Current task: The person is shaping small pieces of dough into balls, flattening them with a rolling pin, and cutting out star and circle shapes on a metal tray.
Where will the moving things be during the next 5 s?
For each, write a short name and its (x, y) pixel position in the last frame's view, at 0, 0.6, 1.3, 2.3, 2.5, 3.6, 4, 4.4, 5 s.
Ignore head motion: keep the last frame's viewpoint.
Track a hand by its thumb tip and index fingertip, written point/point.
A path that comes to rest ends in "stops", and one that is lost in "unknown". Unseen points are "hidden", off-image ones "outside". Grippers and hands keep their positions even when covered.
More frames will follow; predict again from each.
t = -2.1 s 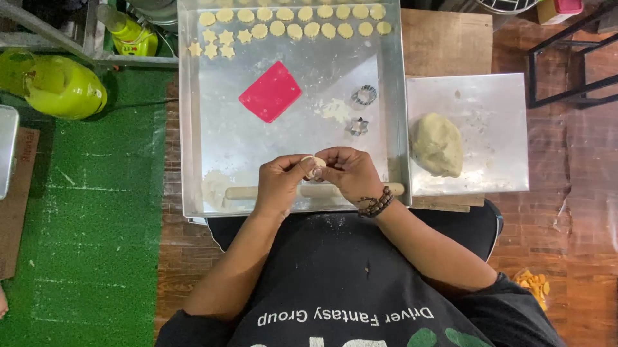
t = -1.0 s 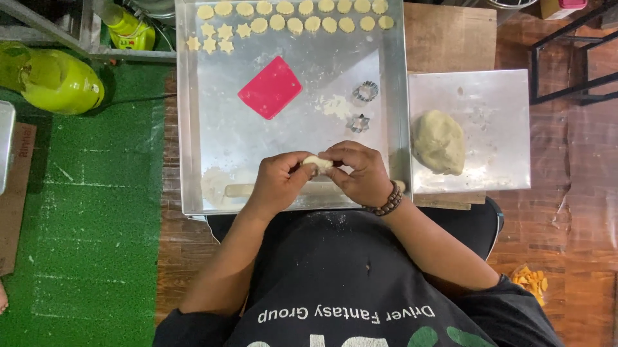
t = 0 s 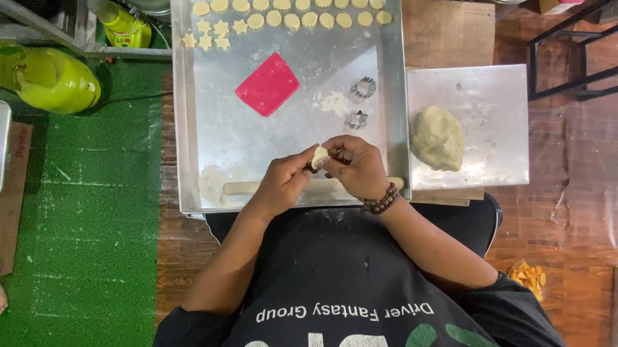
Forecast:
wooden rolling pin: (313, 186) (313, 186) (311, 187) (310, 153) (309, 157) (312, 138) (313, 144) (314, 159) (313, 145)
small piece of dough: (320, 157) (318, 161) (328, 152) (328, 155) (327, 156) (328, 144) (329, 148) (329, 158) (328, 153)
left hand: (307, 170)/(317, 152) (319, 158)/(317, 151) (310, 195)/(311, 183) (313, 137)/(296, 118) (318, 144)/(303, 122) (319, 113)/(304, 87) (320, 125)/(308, 101) (322, 151)/(310, 126) (320, 125)/(306, 101)
right hand: (321, 161)/(324, 148) (323, 155)/(325, 153) (349, 148)/(346, 144) (337, 129)/(347, 102) (339, 141)/(350, 113) (344, 112)/(352, 86) (342, 124)/(352, 97) (343, 150)/(353, 125) (341, 121)/(353, 95)

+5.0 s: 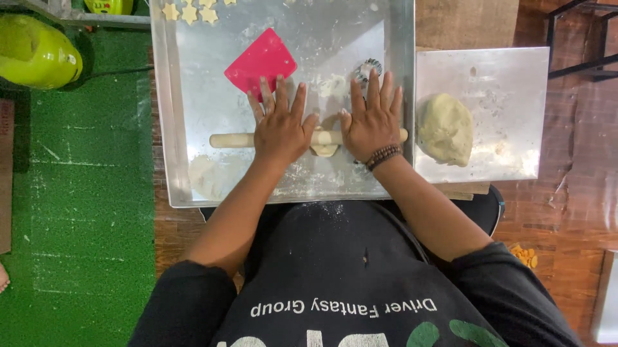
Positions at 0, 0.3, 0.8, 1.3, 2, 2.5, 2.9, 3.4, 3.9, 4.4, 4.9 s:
wooden rolling pin: (309, 138) (307, 122) (310, 143) (309, 154) (308, 122) (308, 143) (308, 157) (308, 134) (308, 127) (307, 145) (305, 159)
small piece of dough: (325, 145) (325, 126) (327, 143) (327, 150) (323, 139) stops
left hand: (317, 114)/(302, 85) (318, 87)/(301, 55) (318, 131)/(306, 103) (317, 152)/(308, 120) (316, 94)/(302, 61) (318, 140)/(306, 110) (318, 171)/(307, 137) (320, 121)/(308, 86) (320, 112)/(307, 75) (317, 151)/(309, 120) (314, 181)/(309, 147)
right hand: (340, 110)/(355, 79) (343, 85)/(357, 57) (342, 126)/(355, 98) (341, 144)/(353, 115) (344, 93)/(352, 64) (338, 137)/(351, 109) (343, 169)/(349, 137) (343, 109)/(354, 75) (345, 101)/(353, 70) (338, 152)/(349, 121) (348, 183)/(345, 152)

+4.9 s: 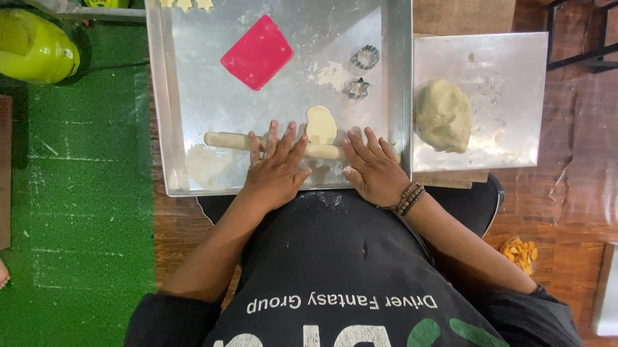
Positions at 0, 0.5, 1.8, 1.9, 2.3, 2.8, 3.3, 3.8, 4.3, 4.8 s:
pink plastic dough scraper: (257, 52) (257, 52) (257, 52) (257, 52) (257, 52) (257, 52) (257, 52) (259, 54) (259, 66) (256, 70)
wooden rolling pin: (302, 148) (301, 131) (305, 142) (305, 146) (307, 161) (305, 167) stops
star-shaped metal cookie cutter: (357, 89) (357, 89) (357, 89) (357, 89) (357, 89) (345, 107) (322, 130) stops
left hand: (311, 170)/(306, 136) (316, 125)/(303, 95) (320, 158)/(305, 121) (318, 165)/(306, 131) (312, 184)/(306, 160) (308, 179)/(307, 166) (274, 126)/(272, 117) (267, 83)/(237, 39) (275, 98)/(243, 57) (263, 92)/(218, 39)
right hand: (346, 172)/(342, 141) (343, 110)/(354, 80) (347, 143)/(365, 108) (347, 153)/(365, 118) (363, 120)/(369, 94) (345, 117)/(345, 93) (325, 142)/(327, 112) (349, 140)/(353, 119) stops

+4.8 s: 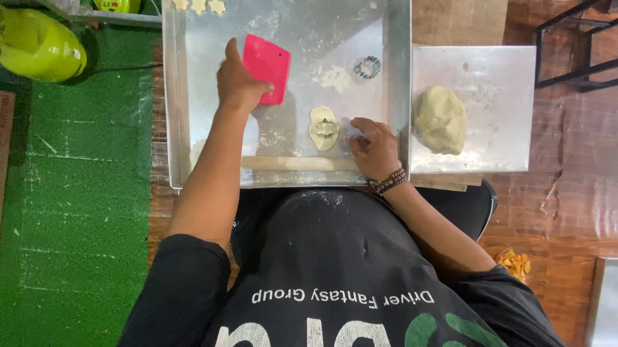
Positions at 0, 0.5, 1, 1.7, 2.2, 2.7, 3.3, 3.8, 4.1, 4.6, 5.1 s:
pink plastic dough scraper: (265, 69) (331, 117) (335, 120) (335, 121) (340, 118) (336, 121) (376, 65) (356, 65) stops
star-shaped metal cookie cutter: (325, 128) (325, 128) (325, 128) (325, 128) (325, 128) (325, 128) (325, 128) (324, 129) (325, 128) (364, 112) (364, 108)
left hand: (270, 90)/(230, 39) (319, 113)/(317, 106) (334, 89)/(337, 79) (350, 96)/(334, 67) (351, 92)/(332, 61) (352, 90)/(332, 61) (304, 117)/(307, 107) (305, 121)/(310, 106) (304, 123)/(309, 108) stops
right hand: (353, 138)/(353, 123) (350, 118)/(351, 112) (350, 122)/(353, 120) (352, 120)/(351, 119) (353, 121)/(352, 117) (352, 121)/(351, 119) (391, 93)/(401, 93) (323, 140)/(326, 111) (326, 137)/(328, 108) (360, 113)/(361, 101) (326, 117)/(322, 108)

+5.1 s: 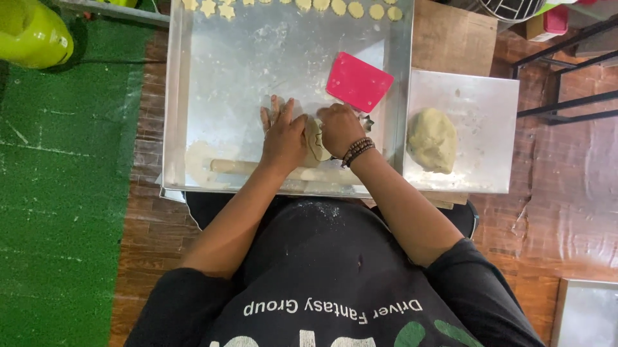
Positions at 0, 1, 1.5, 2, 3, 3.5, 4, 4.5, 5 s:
pink plastic dough scraper: (359, 82) (359, 82) (359, 82) (359, 82) (351, 112) (361, 136) (356, 133) stops
small piece of dough: (315, 140) (340, 156) (356, 152) (370, 149) stops
left hand: (301, 132)/(307, 119) (303, 132)/(309, 122) (312, 135)/(315, 126) (315, 135)/(317, 129) (325, 123)/(327, 124) (301, 129)/(301, 134) (304, 133)/(303, 137) stops
right hand: (324, 129)/(320, 119) (363, 164)/(354, 165) (358, 148)/(360, 142) (371, 147)/(370, 137) (371, 95)/(370, 98) (365, 129)/(381, 111) (363, 125)/(381, 112) stops

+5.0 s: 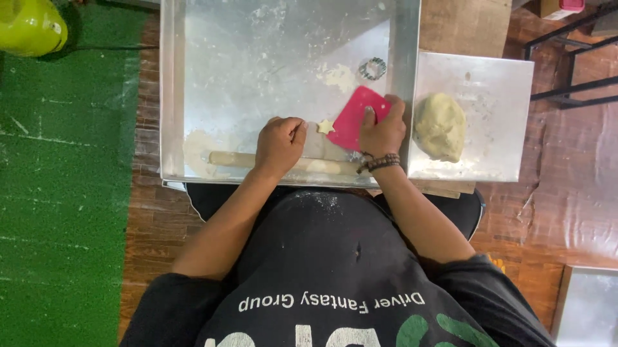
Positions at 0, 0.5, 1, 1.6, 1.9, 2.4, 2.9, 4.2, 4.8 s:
pink plastic dough scraper: (359, 120) (356, 122) (346, 117) (355, 85) (354, 59) (277, 2) (292, 18) (322, 68) (295, 97)
star-shaped dough cutout: (325, 126) (325, 126) (324, 122) (333, 82) (328, 57) outside outside stops
left hand: (305, 125)/(304, 129) (304, 124)/(304, 128) (304, 122)/(303, 126) (267, 76)/(264, 87) (273, 66)/(266, 79) (272, 70)/(267, 79) (274, 70)/(269, 79) (277, 74)/(270, 81) (267, 71)/(265, 79)
right hand: (367, 111)/(385, 99) (364, 113)/(381, 99) (355, 107)/(372, 95) (372, 74)/(388, 68) (370, 48)/(387, 40) outside (304, 0)/outside (336, 57)/(347, 42) (380, 136)/(388, 119)

